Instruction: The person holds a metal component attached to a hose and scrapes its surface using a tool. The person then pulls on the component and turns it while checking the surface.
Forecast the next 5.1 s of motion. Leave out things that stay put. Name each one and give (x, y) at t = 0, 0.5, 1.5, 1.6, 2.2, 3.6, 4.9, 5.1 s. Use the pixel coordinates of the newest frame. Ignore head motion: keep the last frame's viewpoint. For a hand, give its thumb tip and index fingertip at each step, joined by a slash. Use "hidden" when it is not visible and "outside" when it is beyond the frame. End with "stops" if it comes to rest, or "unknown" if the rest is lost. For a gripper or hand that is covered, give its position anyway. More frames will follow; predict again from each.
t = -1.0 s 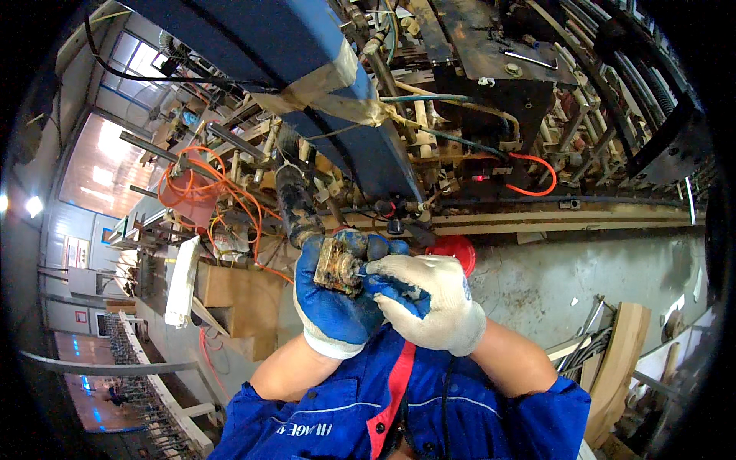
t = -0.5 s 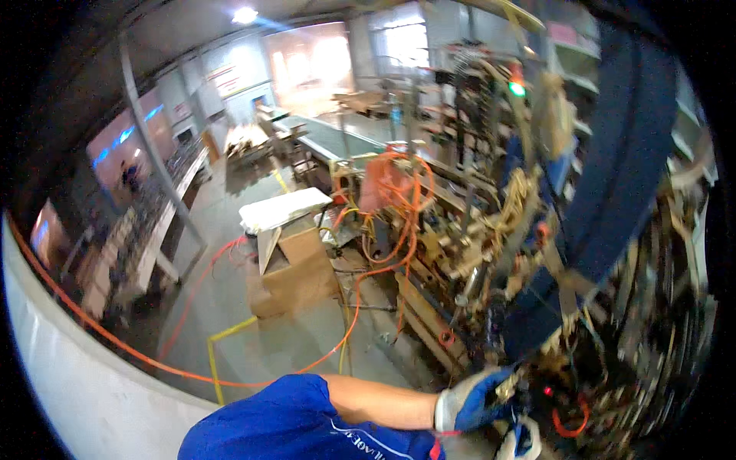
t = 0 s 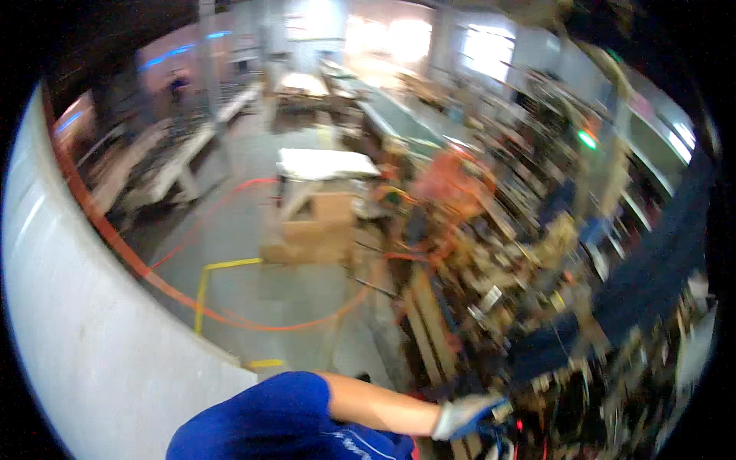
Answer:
metal nozzle block on a dark hose: (501, 411) (481, 401) (463, 394) (462, 394) (493, 386) (443, 301) (472, 345) (479, 351)
small blue scraping tool: (480, 439) (472, 443) (470, 453) (469, 447) hidden hidden hidden hidden
left hand: (501, 401)/(509, 408) (485, 411)/(494, 404) (465, 400)/(469, 402) (465, 397)/(470, 402) (475, 362)/(486, 364) (495, 246)/(500, 254) (497, 278)/(505, 279) (500, 281)/(510, 280)
right hand: (498, 443)/(504, 438) (469, 453)/(473, 446) (465, 457)/(478, 455) (463, 451)/(477, 447) (503, 396)/(503, 393) (423, 305)/(445, 304) (492, 368)/(482, 357) (498, 376)/(489, 364)

